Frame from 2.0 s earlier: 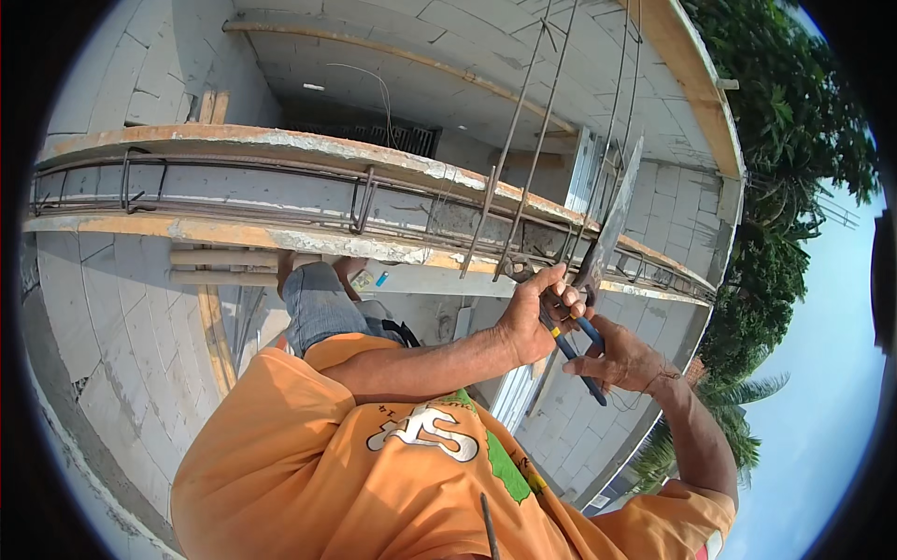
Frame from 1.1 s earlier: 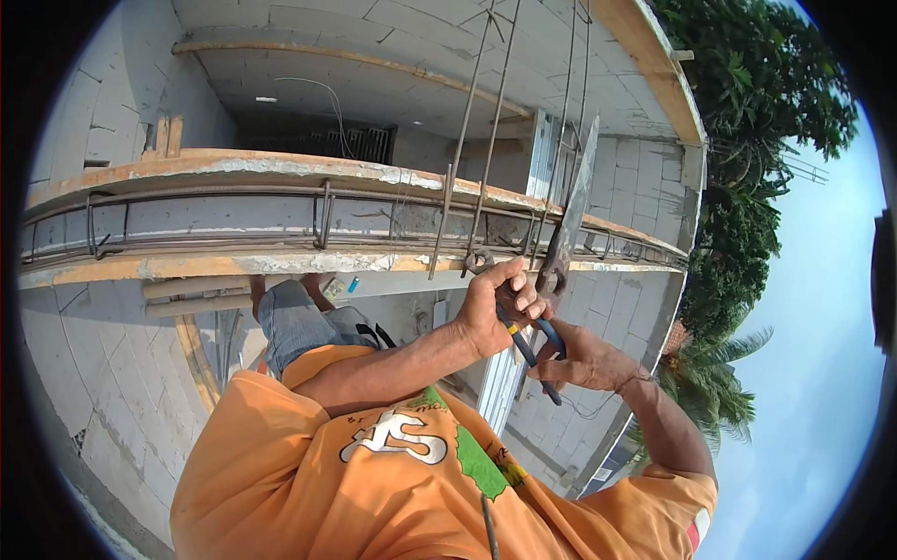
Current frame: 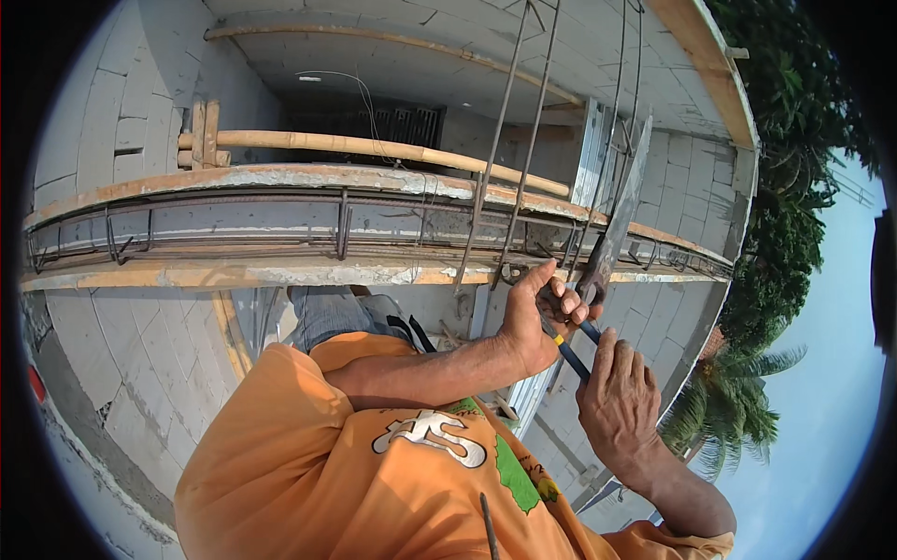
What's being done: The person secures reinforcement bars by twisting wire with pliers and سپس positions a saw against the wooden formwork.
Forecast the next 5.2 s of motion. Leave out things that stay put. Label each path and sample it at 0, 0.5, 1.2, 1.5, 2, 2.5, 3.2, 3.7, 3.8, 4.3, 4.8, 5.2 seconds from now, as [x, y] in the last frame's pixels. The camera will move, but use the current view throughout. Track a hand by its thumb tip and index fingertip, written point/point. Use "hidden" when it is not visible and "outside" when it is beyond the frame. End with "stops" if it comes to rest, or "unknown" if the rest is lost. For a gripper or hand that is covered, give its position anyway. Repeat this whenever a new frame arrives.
blue-handled pliers: [558, 325] [573, 322] [574, 314] [576, 323] [570, 314] [568, 320] [553, 330] [544, 334] [550, 338] [569, 329] [567, 328] [571, 318]
left hand: [549, 256]/[549, 290] [565, 255]/[574, 277] [553, 253]/[576, 273] [567, 259]/[565, 283] [550, 262]/[567, 275] [561, 252]/[556, 290] [564, 279]/[563, 302] [560, 287]/[556, 311] [564, 286]/[557, 309] [567, 271]/[563, 296] [557, 255]/[549, 293] [550, 265]/[569, 288]
right hand: [590, 383]/[612, 327] [606, 364]/[579, 366] [600, 363]/[600, 361] [594, 372]/[595, 352] [609, 342]/[615, 332] [589, 372]/[622, 327] [566, 395]/[558, 390] [550, 395]/[539, 392] [570, 389]/[552, 392] [598, 374]/[618, 335] [579, 386]/[618, 334] [594, 362]/[591, 365]

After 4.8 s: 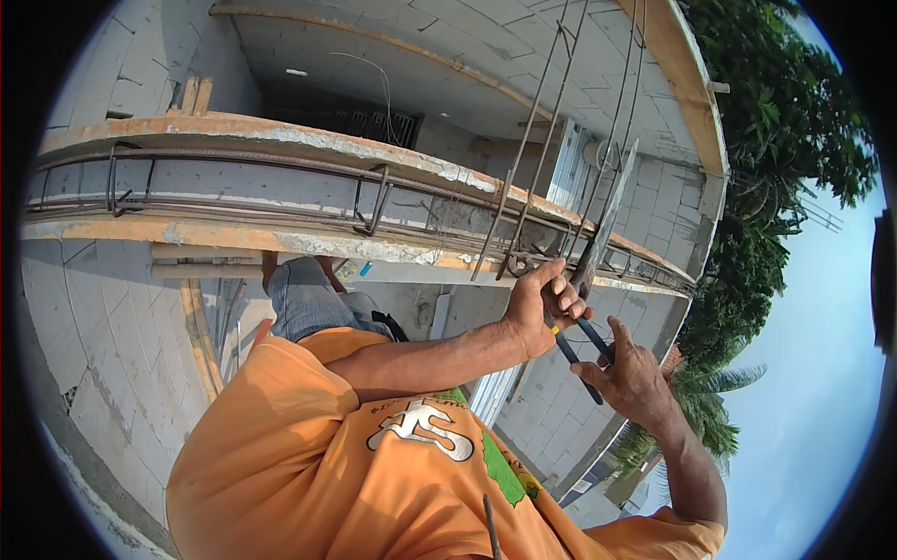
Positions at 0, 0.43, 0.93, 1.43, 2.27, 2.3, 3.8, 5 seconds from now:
blue-handled pliers: [563, 321] [568, 311] [564, 317] [553, 326] [535, 310] [534, 311] [521, 321] [565, 294]
left hand: [558, 254]/[549, 287] [553, 261]/[567, 284] [560, 250]/[558, 277] [555, 258]/[552, 285] [526, 259]/[555, 273] [526, 260]/[553, 273] [542, 308]/[542, 314] [592, 279]/[588, 286]
right hand: [573, 374]/[606, 329] [587, 352]/[582, 356] [591, 350]/[606, 311] [575, 352]/[570, 358] [549, 357]/[522, 334] [545, 358]/[520, 335] [510, 355]/[509, 351] [537, 338]/[552, 334]

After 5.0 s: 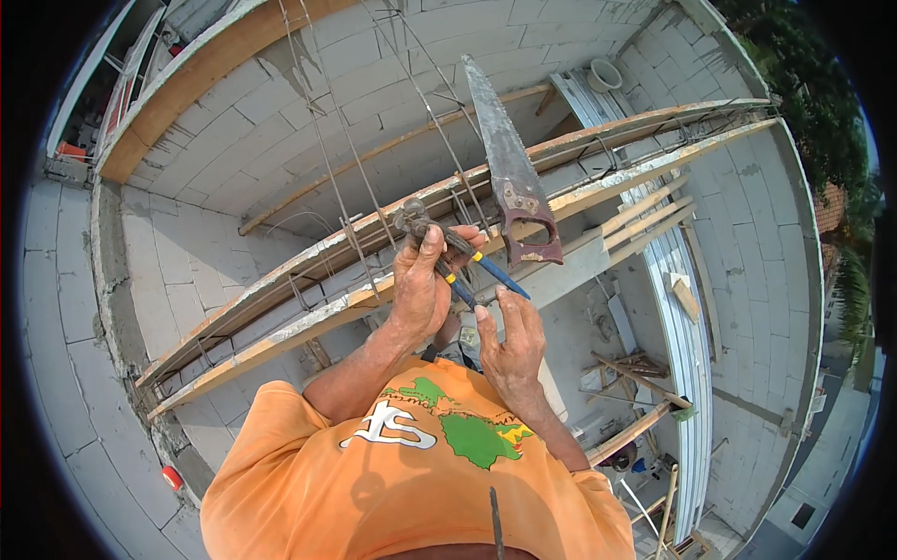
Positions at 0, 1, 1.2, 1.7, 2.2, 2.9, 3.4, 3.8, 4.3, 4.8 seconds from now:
blue-handled pliers: [451, 256] [441, 249] [435, 241] [430, 235] [414, 237] [400, 234] [453, 223] [626, 165] [606, 160] [585, 158]
thin piece of tie wire: hidden hidden [459, 299] [468, 304] [478, 316] [461, 316] [457, 303] [454, 293] [430, 302] [425, 314]
left hand: [432, 230]/[458, 233] [425, 209]/[439, 219] [420, 200]/[429, 206] [427, 202]/[436, 204] [389, 186]/[410, 202] [367, 186]/[396, 198] [371, 211]/[412, 192] [344, 235]/[381, 215] [349, 282]/[374, 262] [407, 277]/[422, 259]
right hand: [492, 308]/[505, 293] [487, 304]/[486, 306] [473, 307]/[480, 294] [482, 301]/[485, 294] [516, 276]/[510, 273] [482, 307]/[491, 274] [486, 264]/[481, 254] [649, 195]/[641, 206] [629, 167]/[635, 155] [434, 329]/[431, 316]

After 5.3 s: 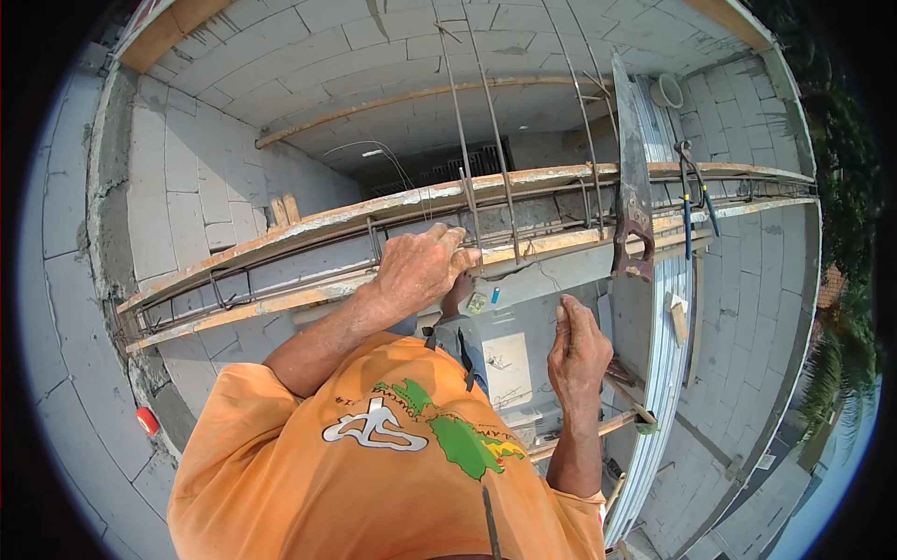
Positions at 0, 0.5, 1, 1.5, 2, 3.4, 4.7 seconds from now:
thin piece of tie wire: [547, 276] [509, 259] [494, 241] [505, 242] [500, 241] [493, 240] [488, 246]
left hand: [475, 252]/[458, 234] [471, 245]/[453, 242] [467, 237]/[451, 243] [475, 241]/[469, 242] [480, 228]/[481, 222] [470, 229]/[481, 215] [453, 241]/[474, 236]
right hand: [564, 309]/[567, 297] [564, 285]/[555, 271] [533, 258]/[535, 252] [535, 256]/[541, 259] [528, 256]/[527, 233] [505, 249]/[512, 236] [503, 266]/[503, 235]

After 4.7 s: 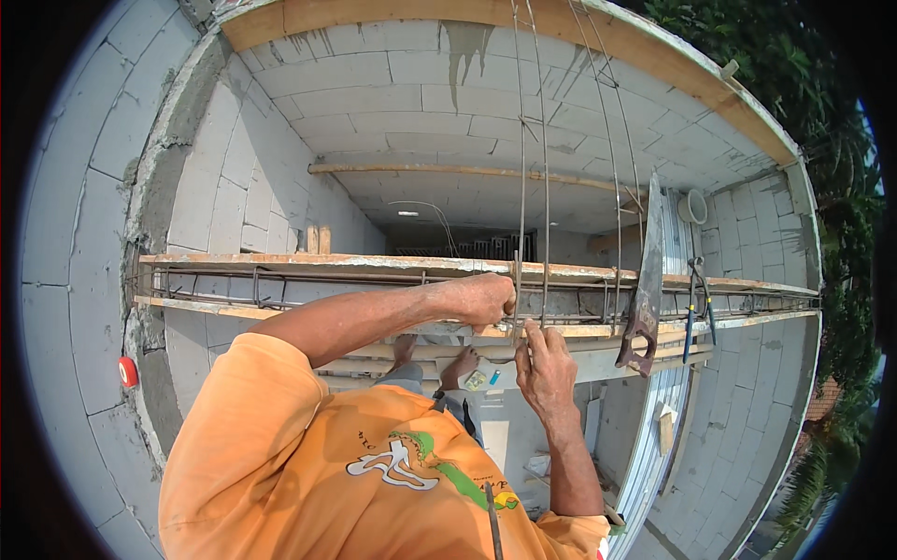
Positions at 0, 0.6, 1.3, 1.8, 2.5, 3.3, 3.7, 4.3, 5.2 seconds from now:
left hand: [487, 310]/[504, 310] [487, 308]/[489, 310] [480, 305]/[499, 308] [478, 305]/[488, 307] [482, 298]/[485, 291] [487, 292]/[483, 289] [500, 292]/[496, 290] [515, 297]/[523, 283] [518, 329]/[523, 292]
right hand: [526, 340]/[533, 313] [524, 325]/[527, 319] [523, 338]/[527, 316] [510, 346]/[520, 324] [530, 342]/[535, 319] [524, 329]/[530, 316] [522, 321]/[523, 314] [529, 314]/[526, 309] [528, 316]/[530, 299]

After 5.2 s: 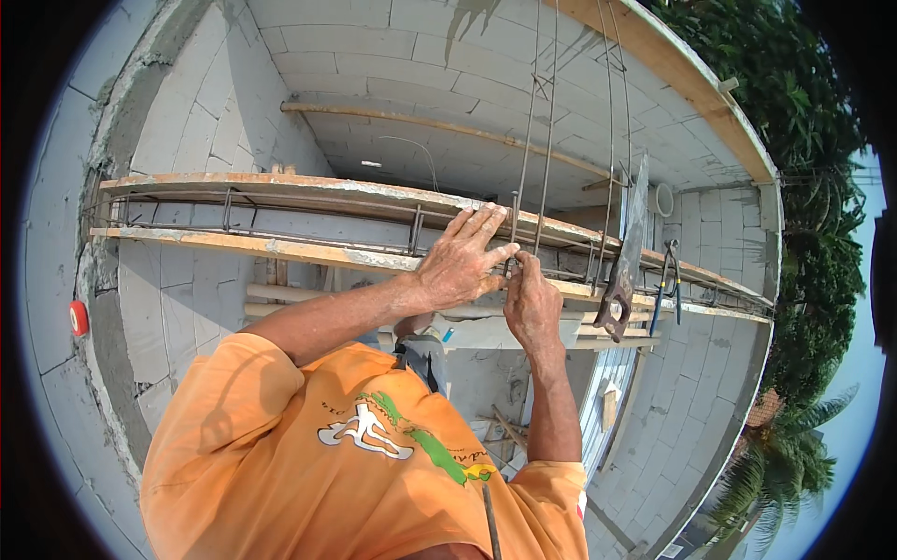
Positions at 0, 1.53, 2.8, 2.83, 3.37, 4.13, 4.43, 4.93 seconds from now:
blue-handled pliers: [669, 280] [669, 280] [669, 280] [669, 280] [668, 276] [626, 313] [587, 292] [584, 283]
left hand: [502, 279]/[511, 242] [508, 259]/[513, 256] [495, 259]/[499, 255] [494, 259]/[498, 255] [491, 264]/[491, 259] [500, 262]/[499, 258] [503, 262]/[503, 258] [506, 266]/[507, 261]
right hand: [514, 267]/[518, 250] [515, 272]/[516, 274] [539, 264]/[534, 276] [552, 267]/[545, 276] [660, 279]/[668, 279] [632, 325]/[631, 316] [591, 295]/[597, 278] [585, 293]/[584, 268]

